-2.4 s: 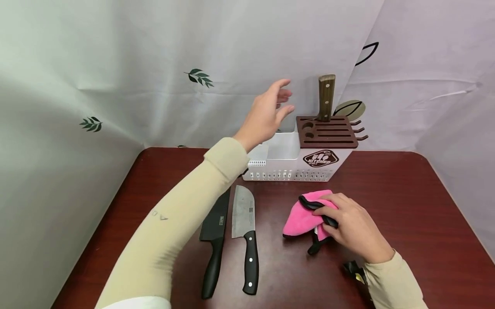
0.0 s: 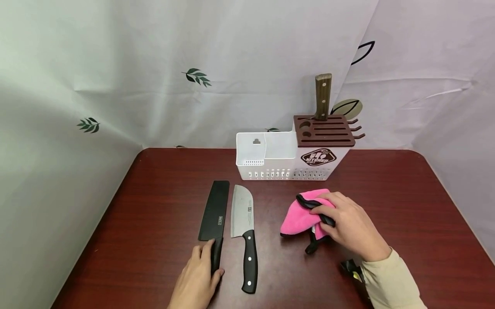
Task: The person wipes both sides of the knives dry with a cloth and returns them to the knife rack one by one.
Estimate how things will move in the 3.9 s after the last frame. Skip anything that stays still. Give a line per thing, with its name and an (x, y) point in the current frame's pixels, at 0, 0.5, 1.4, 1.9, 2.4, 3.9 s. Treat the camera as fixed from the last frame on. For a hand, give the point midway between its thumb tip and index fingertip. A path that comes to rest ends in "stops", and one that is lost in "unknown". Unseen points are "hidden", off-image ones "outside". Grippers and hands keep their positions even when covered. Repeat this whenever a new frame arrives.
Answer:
black kitchen knife: (213, 229) (212, 227) (206, 219) (212, 209) (236, 207) (298, 195)
pink cloth with black trim: (308, 215) (308, 215) (310, 213) (311, 209) (308, 203) (272, 226)
left hand: (213, 258) (212, 255) (204, 248) (208, 244) (223, 250) (261, 254)
right hand: (315, 219) (315, 220) (317, 217) (318, 213) (319, 206) (275, 230)

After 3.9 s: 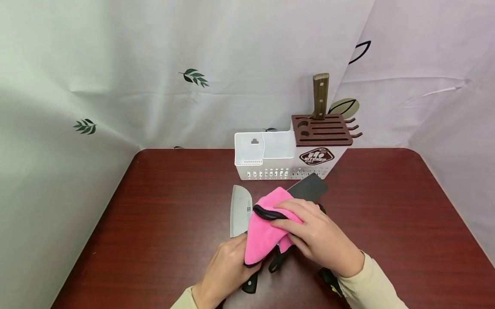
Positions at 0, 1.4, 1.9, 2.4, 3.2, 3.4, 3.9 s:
black kitchen knife: (298, 194) (280, 228) (282, 218) (280, 214) (274, 210) (273, 209) (270, 207)
pink cloth with black trim: (272, 226) (287, 205) (302, 191) (313, 188) (305, 202) (301, 206) (289, 220)
left hand: (262, 253) (260, 249) (260, 246) (258, 244) stops
right hand: (276, 230) (288, 208) (306, 197) (320, 193) (312, 209) (309, 214) (297, 225)

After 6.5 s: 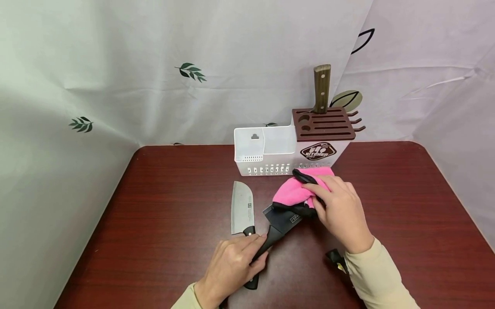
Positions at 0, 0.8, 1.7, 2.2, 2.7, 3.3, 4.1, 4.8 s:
black kitchen knife: (284, 218) (281, 211) (274, 204) (273, 209) (272, 212) (295, 179) (299, 183) (260, 215)
pink cloth with black trim: (302, 191) (316, 185) (308, 203) (304, 206) (298, 209) (278, 219) (273, 221) (281, 210)
left hand: (262, 246) (259, 244) (252, 235) (251, 236) (249, 234) (245, 228) (247, 231) (248, 234)
right hand: (307, 192) (324, 189) (317, 206) (312, 209) (304, 212) (285, 223) (274, 227) (281, 212)

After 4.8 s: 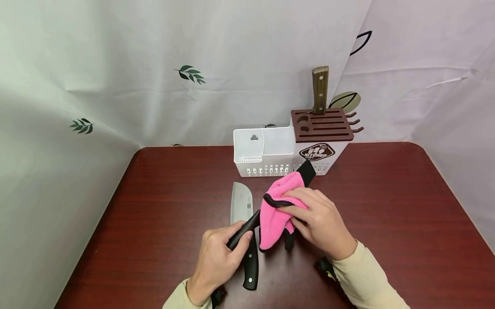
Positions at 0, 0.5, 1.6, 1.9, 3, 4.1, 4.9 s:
black kitchen knife: (259, 215) (270, 214) (268, 203) (268, 202) (285, 185) (259, 219) (300, 184)
pink cloth with black trim: (280, 210) (297, 193) (299, 195) (293, 205) (274, 227) (281, 217) (277, 219)
left hand: (247, 235) (248, 238) (240, 229) (240, 228) (247, 231) (250, 236) (250, 235)
right hand: (280, 212) (298, 196) (301, 200) (295, 210) (281, 229) (287, 218) (283, 220)

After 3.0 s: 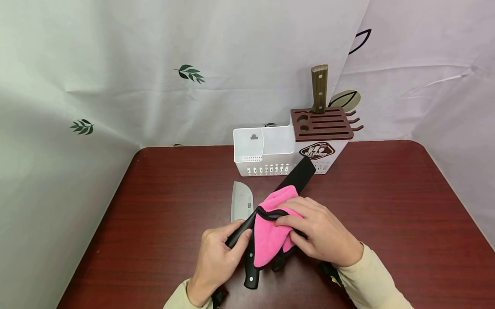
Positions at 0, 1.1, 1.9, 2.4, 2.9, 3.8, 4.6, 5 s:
black kitchen knife: (285, 185) (260, 218) (300, 183) (276, 221) (277, 211) (269, 204) (267, 198) (266, 198)
pink cloth with black trim: (275, 226) (282, 216) (277, 218) (293, 194) (305, 185) (296, 200) (296, 211) (299, 208)
left hand: (247, 231) (251, 236) (251, 234) (250, 238) (250, 236) (242, 228) (233, 227) (228, 226)
right hand: (281, 228) (287, 216) (284, 219) (298, 195) (311, 188) (299, 204) (299, 212) (305, 208)

